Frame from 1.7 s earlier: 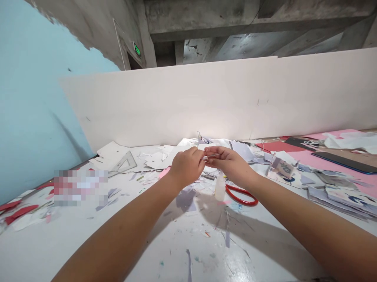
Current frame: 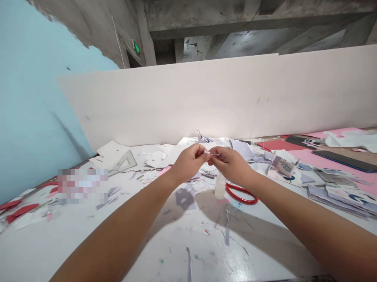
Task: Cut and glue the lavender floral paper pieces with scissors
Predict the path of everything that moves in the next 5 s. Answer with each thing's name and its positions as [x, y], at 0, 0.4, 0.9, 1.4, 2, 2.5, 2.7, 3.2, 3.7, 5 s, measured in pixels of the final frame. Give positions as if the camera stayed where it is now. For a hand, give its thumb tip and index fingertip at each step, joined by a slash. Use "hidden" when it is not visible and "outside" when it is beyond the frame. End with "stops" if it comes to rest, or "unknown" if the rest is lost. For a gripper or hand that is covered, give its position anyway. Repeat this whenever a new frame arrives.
folded lavender floral paper piece: [283, 166] [283, 166] [283, 166] [283, 166] [283, 166] [283, 166] [283, 166] [283, 166] [259, 159] [214, 152]
left hand: [209, 154]/[207, 156] [204, 151]/[204, 153] [187, 148]/[184, 150] [166, 174]/[171, 174] [169, 166]/[175, 165] [167, 169]/[175, 168] [169, 169]/[174, 168] [166, 172]/[178, 165] [169, 165]/[176, 163] [177, 161]/[182, 160]
right hand: [211, 157]/[210, 163] [206, 162]/[201, 157] [211, 155]/[209, 142] [214, 154]/[212, 144] [213, 156]/[211, 148] [212, 157]/[210, 151] [212, 159]/[210, 153] [252, 139]/[266, 133] [260, 150]/[261, 137] [228, 137]/[230, 128]

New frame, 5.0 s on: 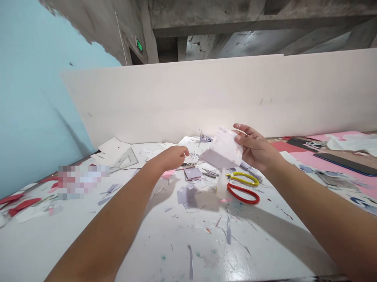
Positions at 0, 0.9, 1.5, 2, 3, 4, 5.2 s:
folded lavender floral paper piece: [222, 150] [219, 146] [241, 155] [266, 166] stops
left hand: [181, 160]/[186, 159] [196, 157]/[192, 162] [209, 157]/[199, 158] [213, 163]/[203, 162] [212, 164]/[204, 165] [210, 163]/[205, 166] [213, 165]/[206, 168]
right hand: [235, 136]/[236, 128] [237, 137]/[241, 130] [218, 154]/[215, 151] [216, 162]/[219, 167] [217, 166]/[218, 169] [219, 166]/[221, 169] unknown

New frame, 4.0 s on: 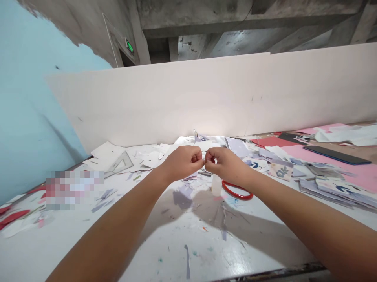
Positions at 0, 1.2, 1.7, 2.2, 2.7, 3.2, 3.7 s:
paper card with large purple flower: [340, 188] [340, 188] [324, 173] hidden [206, 150] [211, 147] [205, 145]
left hand: [200, 162]/[195, 166] [203, 164]/[198, 168] [205, 166]/[199, 169] [208, 159]/[206, 156] [203, 144]/[204, 144] [205, 148]/[200, 146] [201, 147]/[196, 145]

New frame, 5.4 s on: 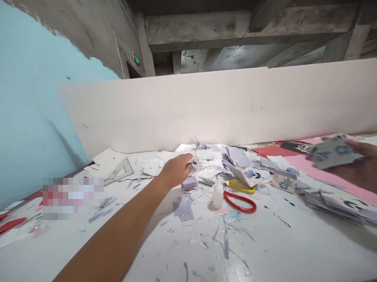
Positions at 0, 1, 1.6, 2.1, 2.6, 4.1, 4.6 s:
lavender card with teal leaf print: hidden [204, 147] [233, 130] [252, 169] stops
pink floral paper with lavender border: [350, 205] [350, 205] [343, 205] [340, 206] [304, 162] [220, 164] [204, 153]
left hand: [191, 164]/[193, 161] [208, 159]/[209, 148] [200, 150]/[200, 147] [206, 163]/[205, 159] [218, 172]/[217, 169] [225, 174]/[223, 160] [207, 159]/[204, 152]

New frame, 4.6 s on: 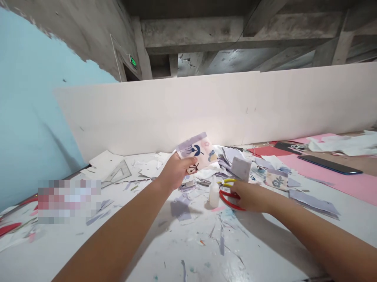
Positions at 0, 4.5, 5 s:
red and yellow scissors: [227, 192] hidden [233, 182]
left hand: [200, 158]/[197, 152] [202, 160]/[207, 160] [200, 158]/[206, 161]

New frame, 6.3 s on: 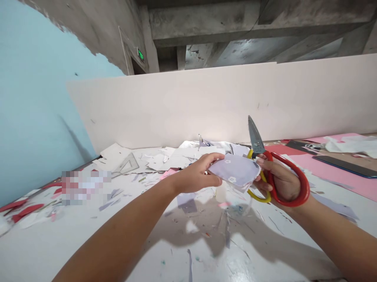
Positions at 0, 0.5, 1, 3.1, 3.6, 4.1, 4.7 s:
red and yellow scissors: [269, 165] [265, 167] [270, 166] [222, 181] [198, 201] [209, 208] [205, 214]
pink floral paper with lavender border: [234, 170] [234, 168] [243, 170] [193, 186] [170, 171] [170, 174] [163, 172]
left hand: [222, 181]/[225, 158] [220, 166]/[223, 158] [224, 164]/[228, 158] [190, 190]/[194, 194] [168, 178]/[166, 179] [167, 180]/[166, 180] [160, 179]/[161, 181]
right hand: [255, 160]/[261, 173] [256, 157]/[255, 175] [273, 152]/[261, 171] [203, 183]/[212, 171] [203, 213]/[208, 193] [201, 229]/[210, 199] [205, 220]/[204, 205]

